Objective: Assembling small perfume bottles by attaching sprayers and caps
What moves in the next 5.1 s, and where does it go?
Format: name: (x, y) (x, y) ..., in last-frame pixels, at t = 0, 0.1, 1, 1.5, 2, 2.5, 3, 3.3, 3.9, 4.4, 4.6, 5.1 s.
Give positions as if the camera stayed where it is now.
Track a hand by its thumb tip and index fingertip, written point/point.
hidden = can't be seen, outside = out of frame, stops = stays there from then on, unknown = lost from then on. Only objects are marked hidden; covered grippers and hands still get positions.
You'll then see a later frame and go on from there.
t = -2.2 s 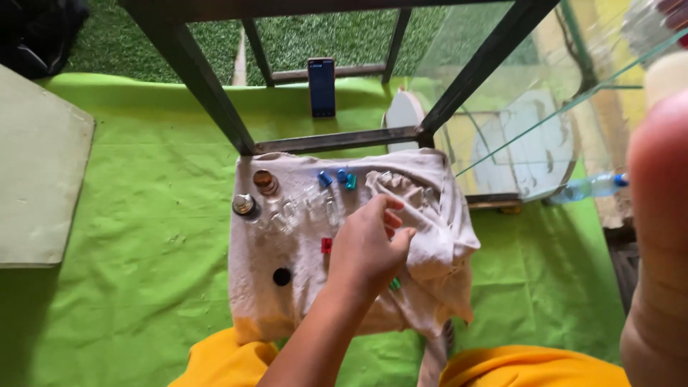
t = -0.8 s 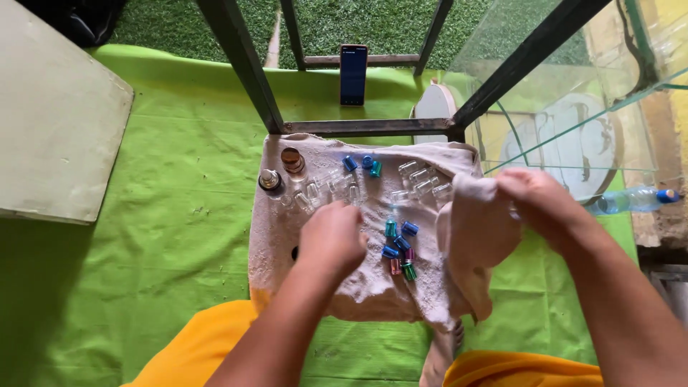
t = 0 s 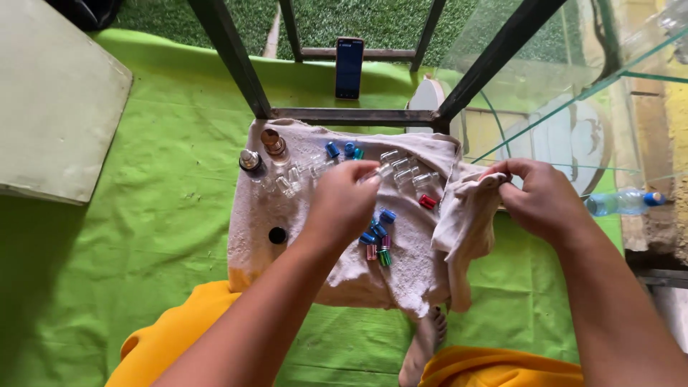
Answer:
pale pink cloth: (464, 220) (469, 218) (421, 211) (404, 215) (407, 205) (402, 206) (413, 205) (396, 178) (407, 211) (410, 210) (411, 205) (391, 215)
small clear glass bottle: (382, 172) (376, 197) (375, 212) (392, 197) (387, 183) (399, 193) (395, 182) (393, 177) (399, 191) (402, 208) (404, 196) (382, 203)
left hand: (376, 187)/(385, 173) (374, 202)/(381, 190) (373, 197)/(387, 220) (394, 200)/(392, 197) (403, 197)/(393, 182) (406, 196)/(395, 184) (401, 191)/(397, 189) (396, 196)/(382, 169) (417, 201)/(404, 176) (409, 222)/(402, 181) (406, 214)/(402, 172) (394, 212)/(380, 210)
right hand: (508, 187)/(484, 180) (507, 179)/(491, 179) (395, 195)/(393, 197) (406, 188)/(407, 217) (413, 175)/(421, 209) (421, 170)/(424, 208) (414, 182)/(404, 193) (421, 149)/(412, 167) (405, 175)/(396, 168) (403, 194)/(392, 187) (400, 180)/(393, 171) (389, 189)/(384, 193)

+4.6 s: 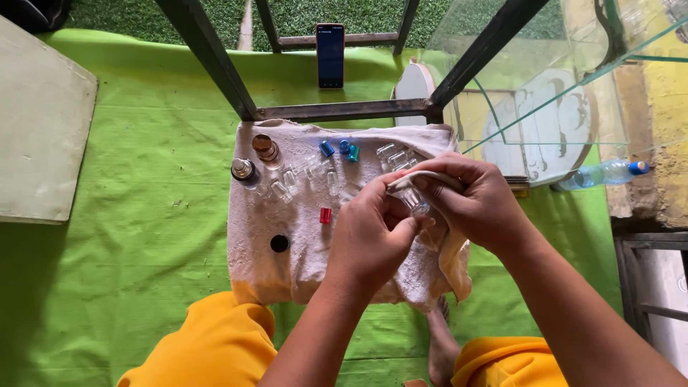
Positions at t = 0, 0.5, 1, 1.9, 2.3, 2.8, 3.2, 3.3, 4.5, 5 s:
pale pink cloth: (446, 236) (435, 245) (449, 238) (434, 225) (434, 217) (438, 220) (439, 221) (431, 228) (421, 263) (429, 250)
small clear glass bottle: (413, 201) (389, 209) (365, 202) (322, 189) (280, 180) (224, 209) hidden hidden hidden (374, 242)
metallic blue bottle cap: (344, 145) (344, 145) (344, 145) (344, 145) (344, 145) (344, 145) (344, 145) (344, 145) (365, 215) (389, 219)
left hand: (418, 221)/(410, 177) (404, 218)/(389, 216) (341, 164)/(359, 194) (312, 182)/(318, 177) (252, 166)/(274, 166) (210, 182)/(222, 197) (346, 225)/(354, 225) (364, 235)/(372, 232) (361, 215)/(366, 215) (386, 204)/(381, 204)
right hand: (409, 186)/(400, 177) (399, 197)/(393, 200) (419, 220)/(437, 225) (380, 221)/(379, 201) (371, 224)/(370, 197) (411, 170)/(407, 151) (391, 163)/(388, 158) (363, 164)/(366, 144) (373, 228)/(373, 217) (415, 225)/(418, 207)

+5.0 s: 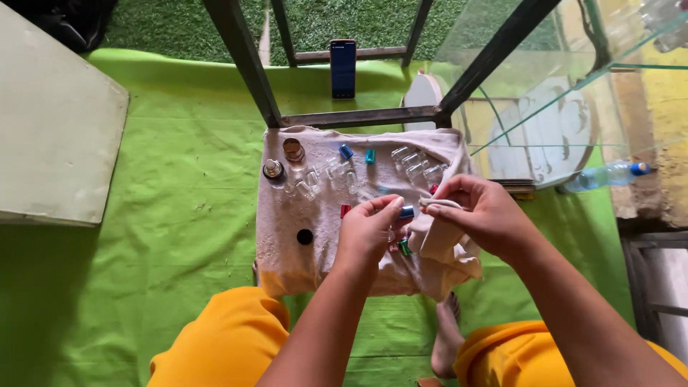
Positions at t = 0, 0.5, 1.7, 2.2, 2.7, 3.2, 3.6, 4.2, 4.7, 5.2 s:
pale pink cloth: (443, 239) (437, 234) (423, 223) (423, 218) (425, 217) (429, 218) stops
small clear glass bottle: (391, 234) (377, 221) hidden hidden hidden hidden hidden hidden hidden (373, 191)
metallic blue bottle cap: (405, 213) (394, 200) (374, 195) (375, 186) (376, 176) (373, 175) (383, 176) (395, 177) (388, 177) (394, 173)
left hand: (402, 199)/(397, 200) (393, 185)/(393, 190) (370, 172)/(375, 197) (394, 177)/(383, 176) (402, 170)/(393, 163) (392, 166)/(393, 173) (381, 168)/(392, 207) (398, 184)/(400, 167) (389, 177)/(385, 165) (399, 179)/(398, 162)
right hand: (429, 216)/(432, 200) (409, 201)/(404, 194) (381, 199)/(386, 188) (397, 184)/(390, 174) (404, 167)/(389, 168) (397, 183)/(395, 179) (406, 187)/(397, 177) (407, 179)/(403, 178) (399, 181)/(392, 176) (402, 176)/(396, 177)

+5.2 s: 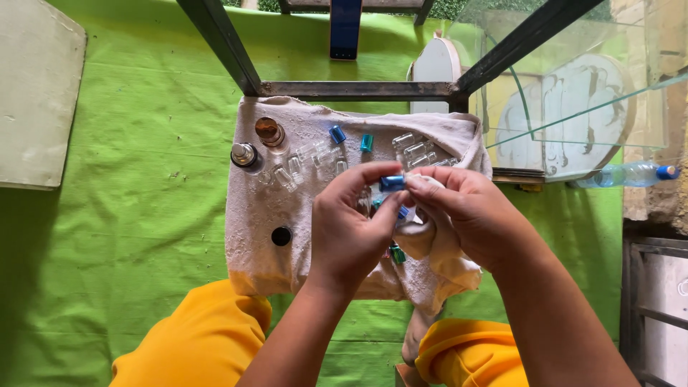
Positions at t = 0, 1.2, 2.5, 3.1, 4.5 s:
pale pink cloth: (432, 236) (434, 243) (433, 237) (441, 252) (491, 262)
metallic blue bottle cap: (392, 183) (383, 177) (389, 175) hidden (436, 284)
left hand: (398, 190)/(399, 169) (373, 171)/(382, 162) (393, 183)/(392, 160) (388, 184)/(415, 170) (403, 292)/(405, 287)
right hand: (403, 186)/(394, 183) (398, 183)/(394, 173) (387, 187)/(387, 177) (403, 176)/(402, 180) (439, 296)/(447, 290)

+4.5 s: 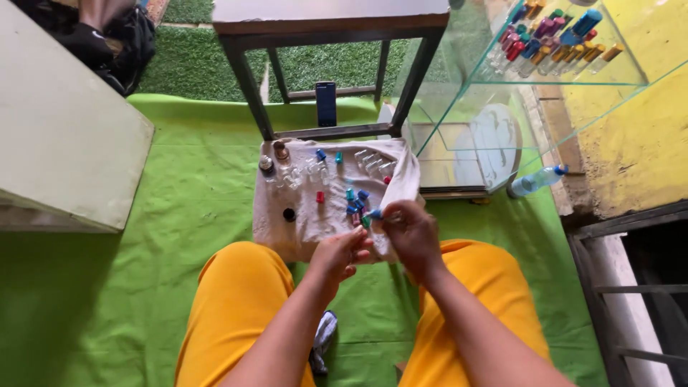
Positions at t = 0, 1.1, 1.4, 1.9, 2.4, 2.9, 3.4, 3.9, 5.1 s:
pale pink cloth: (400, 196) (393, 188) stops
metallic blue bottle cap: (375, 214) (358, 201) (352, 207) (357, 200) (358, 199) (357, 197) (352, 200) stops
left hand: (362, 229)/(366, 234) (356, 195)/(357, 200) (358, 210)/(356, 200) (352, 197)/(355, 200) (354, 196)/(352, 199) (352, 198)/(348, 194) (345, 196)/(350, 201) (352, 199)/(352, 201) (343, 196)/(347, 201)
right hand: (379, 222)/(381, 215) (361, 204)/(359, 198) (355, 212)/(353, 207) (361, 204)/(358, 197) (358, 201)/(356, 198) (355, 200)/(354, 198) (355, 200)/(355, 195) (352, 205)/(350, 199) (349, 202)/(348, 197)

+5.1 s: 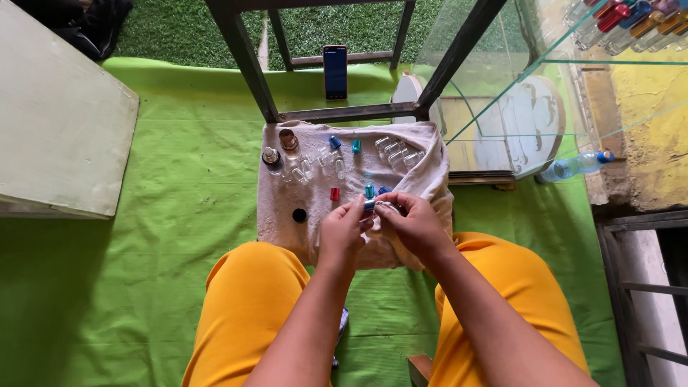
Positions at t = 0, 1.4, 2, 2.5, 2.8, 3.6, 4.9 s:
pale pink cloth: (421, 188) (418, 188) (420, 188) (420, 187) (421, 186) (400, 207) (409, 184)
metallic blue bottle cap: (369, 204) (368, 205) (371, 202) (370, 199) (361, 192) (355, 174) (365, 172)
left hand: (360, 197)/(365, 201) (369, 209)/(361, 193) (365, 199)/(367, 201) (372, 205)/(368, 192) (364, 195)/(362, 189) (343, 170)/(354, 178) (352, 167)/(372, 173)
right hand: (370, 208)/(368, 200) (368, 210)/(366, 203) (373, 203)/(371, 199) (382, 189)/(374, 202) (381, 192)/(375, 203) (393, 193)/(387, 190) (370, 193)/(368, 195)

